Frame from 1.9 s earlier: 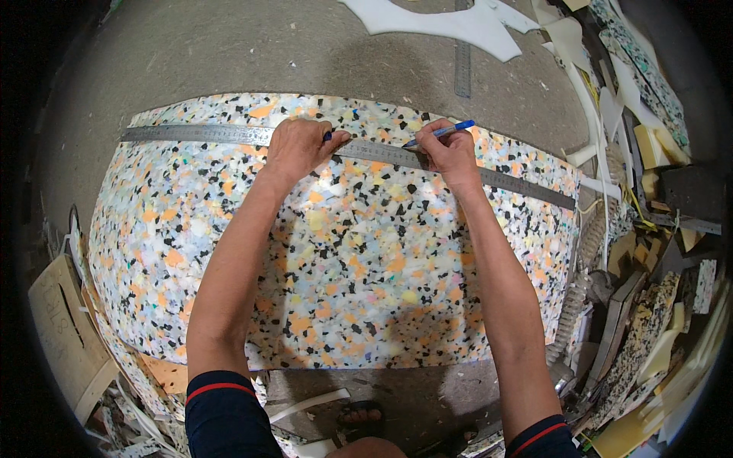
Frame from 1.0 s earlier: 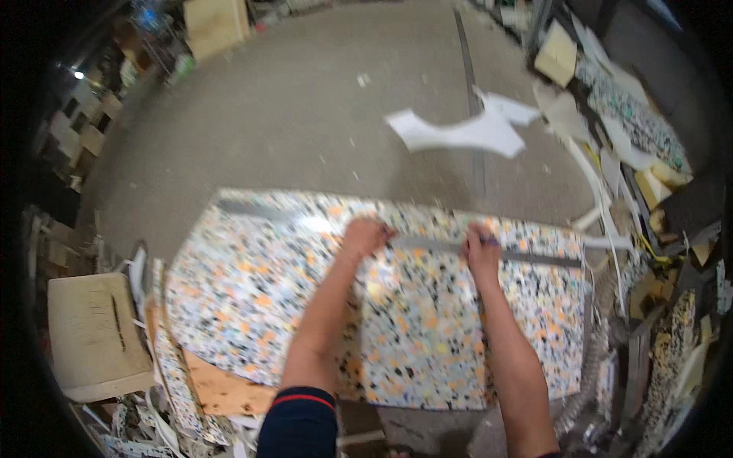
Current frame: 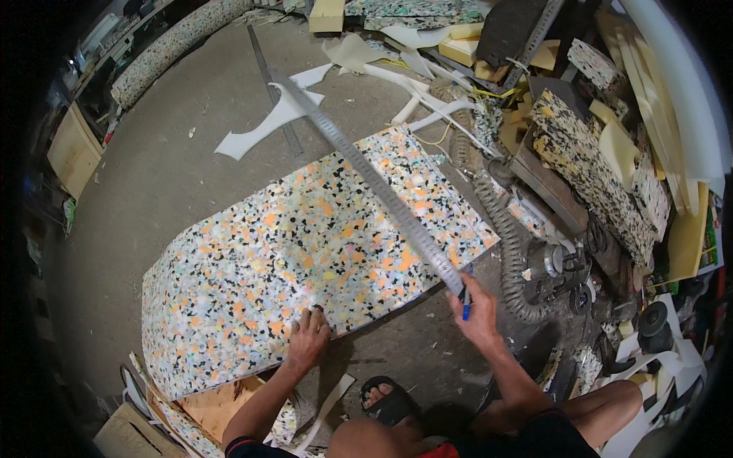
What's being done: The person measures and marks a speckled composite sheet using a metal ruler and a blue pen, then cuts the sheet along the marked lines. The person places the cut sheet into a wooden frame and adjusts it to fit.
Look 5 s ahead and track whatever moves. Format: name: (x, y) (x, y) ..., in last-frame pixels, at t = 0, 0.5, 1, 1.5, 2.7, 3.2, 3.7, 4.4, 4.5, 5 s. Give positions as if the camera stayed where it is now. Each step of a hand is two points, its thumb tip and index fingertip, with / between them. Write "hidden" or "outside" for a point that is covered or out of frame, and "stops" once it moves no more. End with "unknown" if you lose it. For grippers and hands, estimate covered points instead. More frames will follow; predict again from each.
speckled foam sheet: (309, 261) (325, 264) (346, 264) stops
long metal ruler: (372, 177) (449, 151) (344, 248) (356, 252) (370, 264) (356, 252) (353, 249) (351, 247) stops
blue pen: (466, 302) (490, 309) (415, 331) (416, 331) (424, 323) (426, 331) stops
left hand: (320, 333)/(319, 325) (379, 316)/(372, 313) (329, 253)/(325, 251) (333, 222)/(323, 205) (333, 223)/(324, 205) (332, 226)/(318, 208) stops
right hand: (450, 294)/(460, 275) (470, 296)/(487, 274) (403, 333)/(412, 313) (405, 336)/(413, 314) (415, 327)/(419, 308) (416, 337)/(419, 318) stops

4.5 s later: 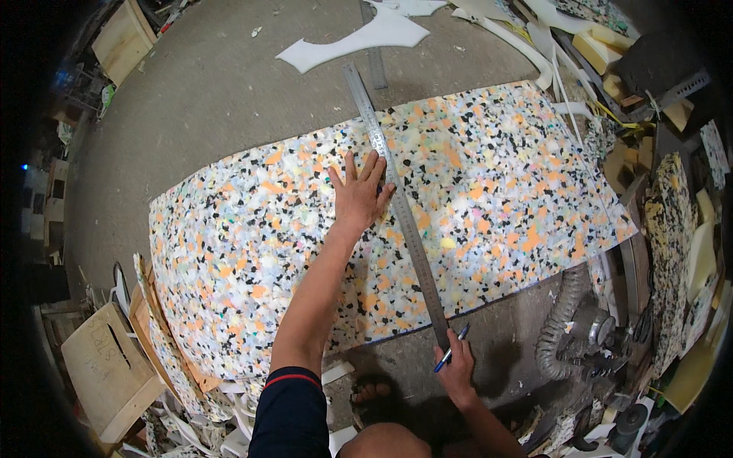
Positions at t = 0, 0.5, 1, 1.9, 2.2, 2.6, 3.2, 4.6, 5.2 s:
long metal ruler: (405, 218) (405, 215) (403, 211) (404, 218) (405, 220) (414, 230) (415, 241) (416, 243) (415, 236)
blue pen: (451, 349) (452, 349) (453, 347) (453, 353) (449, 356) (453, 337) (470, 341) (443, 263) (463, 302)
left hand: (390, 186)/(380, 160) (390, 185)/(379, 158) (389, 181)/(378, 156) (390, 186)/(378, 159) (390, 188)/(378, 162) (387, 171)/(378, 147) (388, 174)/(380, 150) stops
right hand: (437, 351)/(450, 332) (436, 351)/(450, 330) (436, 349)/(450, 329) (436, 359)/(452, 336) (434, 359)/(448, 338) (440, 340)/(451, 318) (456, 337)/(470, 313) (442, 270)/(441, 253) (452, 307)/(456, 303)

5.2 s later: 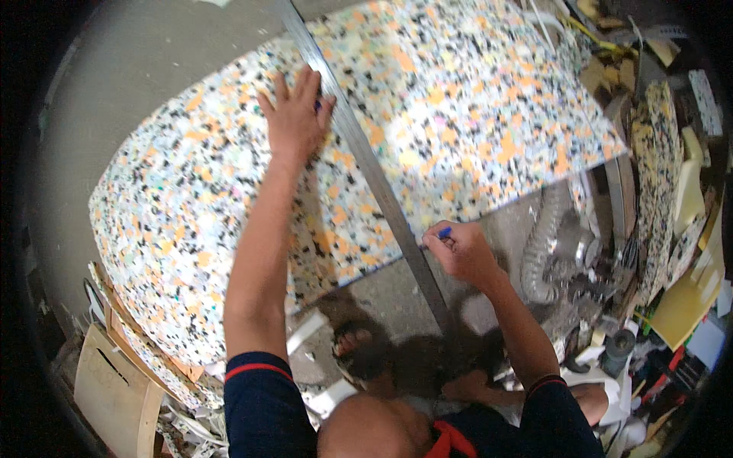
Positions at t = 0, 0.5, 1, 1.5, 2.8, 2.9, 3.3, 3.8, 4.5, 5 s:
speckled foam sheet: (344, 155) (344, 155) (344, 155) (344, 155) (261, 197) (266, 194) (257, 210) (265, 182) (269, 153) (283, 154)
long metal ruler: (369, 163) (347, 134) (348, 137) (362, 153) (377, 139) (379, 123) (414, 130) (479, 106) (534, 134) (539, 138)
blue pen: (440, 236) (310, 22) (312, 12) (442, 232) (423, 249) (438, 234) (462, 258) (497, 242) (536, 242) (546, 252)
blue pen cap: (317, 105) hidden hidden hidden (219, 418) (224, 410) hidden hidden hidden hidden
left hand: (328, 99)/(313, 73) (323, 104)/(307, 78) (324, 104)/(309, 78) (322, 88)/(310, 68) (207, 397)/(222, 391) (218, 389)/(232, 386) (321, 331)/(309, 319) (310, 300)/(302, 287) (309, 290)/(305, 285) (331, 301)/(327, 298)
right hand: (427, 244)/(430, 239) (304, 33)/(323, 45) (300, 15)/(305, 20) (432, 229)/(437, 214) (401, 253)/(429, 240) (416, 234)/(438, 226) (446, 258)/(467, 249) (483, 240)/(500, 238) (525, 238)/(535, 239) (533, 247)/(545, 244)

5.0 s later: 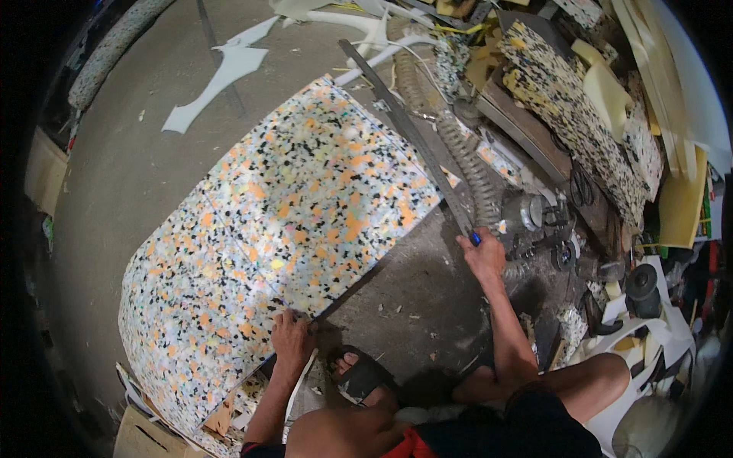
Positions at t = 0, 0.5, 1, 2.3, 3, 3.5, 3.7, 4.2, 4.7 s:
speckled foam sheet: (258, 235) (266, 234) (266, 234) (266, 234) (266, 234) (266, 234) (266, 234) (261, 252) (255, 235)
long metal ruler: (424, 151) (429, 144) (447, 157) stops
blue pen: (474, 237) (459, 206) (443, 249) (400, 283) (409, 288) stops
blue pen cap: hidden (332, 292) (365, 295) (379, 302) (417, 305) stops
long knife with wooden handle: hidden hidden hidden hidden (572, 309) hidden hidden hidden (429, 213)
left hand: (308, 328)/(303, 324) (346, 282)/(337, 293) (363, 304)/(365, 297) (374, 309)/(378, 299) (345, 288)/(330, 266) (304, 308)/(298, 286) (301, 318)/(298, 295) (322, 325)/(318, 306) (290, 284)/(276, 265)
right hand: (460, 238)/(476, 232) (446, 208)/(462, 209) (446, 236)/(441, 234) (406, 270)/(405, 263) (434, 269)/(448, 267) (555, 330)/(561, 331) (554, 344)/(559, 346) (621, 315)/(633, 317) (436, 265)/(434, 271)

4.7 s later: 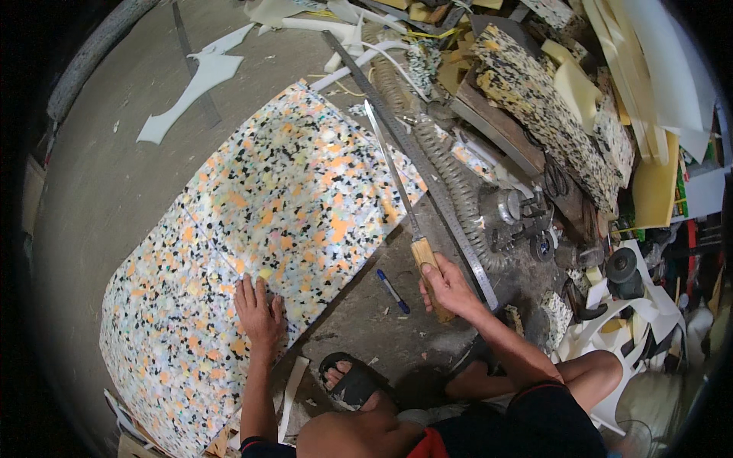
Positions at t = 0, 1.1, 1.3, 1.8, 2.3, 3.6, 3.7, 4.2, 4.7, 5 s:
speckled foam sheet: (235, 250) (224, 286) (224, 286) (221, 286) (220, 288) stops
long knife with wooden handle: (410, 218) (315, 228) (306, 232) (244, 264) (239, 263) (230, 252) (218, 239) (223, 242) (231, 248) (256, 280)
left hand: (274, 297)/(259, 279) (261, 306)/(241, 292) (192, 261)/(184, 254) (177, 210)/(176, 222) stops
right hand: (423, 266)/(420, 273) (315, 269)/(324, 245) (307, 274)/(308, 247) (252, 307)/(238, 276) (247, 300)/(230, 271) (234, 288)/(220, 260) (225, 276)/(208, 249) (230, 280)/(212, 251) (241, 287)/(222, 261) (263, 314)/(242, 284)

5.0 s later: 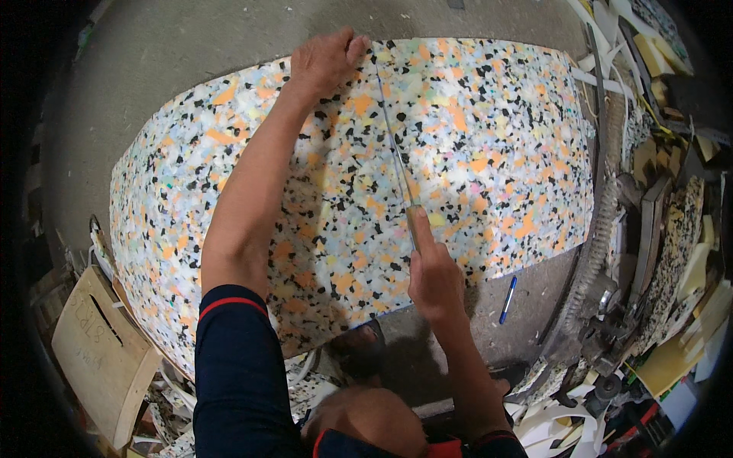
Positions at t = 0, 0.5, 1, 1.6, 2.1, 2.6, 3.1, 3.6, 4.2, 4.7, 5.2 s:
speckled foam sheet: (355, 183) (359, 177) (367, 178) (370, 186) (381, 191) (378, 204) (381, 205) (388, 204) (353, 193) (297, 177) (296, 197)
long knife with wooden handle: (409, 192) (412, 217) (421, 235) (426, 261) (426, 274) (426, 278) (425, 281) (426, 285) (426, 290) (453, 368) (541, 347)
left hand: (366, 40)/(347, 49) (365, 34)/(347, 38) (374, 27)/(353, 26) (367, 18)/(347, 24) (365, 5)/(344, 13) outside/(344, 5) outside/(340, 3) outside outside outside (284, 176)/(281, 155)
right hand: (418, 251)/(424, 205) (419, 272)/(430, 231) (425, 287)/(436, 250) (427, 310)/(439, 276) (429, 320)/(434, 286) (429, 327)/(438, 293) (427, 330)/(433, 300) (429, 332)/(436, 305) (426, 329)/(431, 302) (464, 391)/(470, 378) (526, 365)/(542, 358)

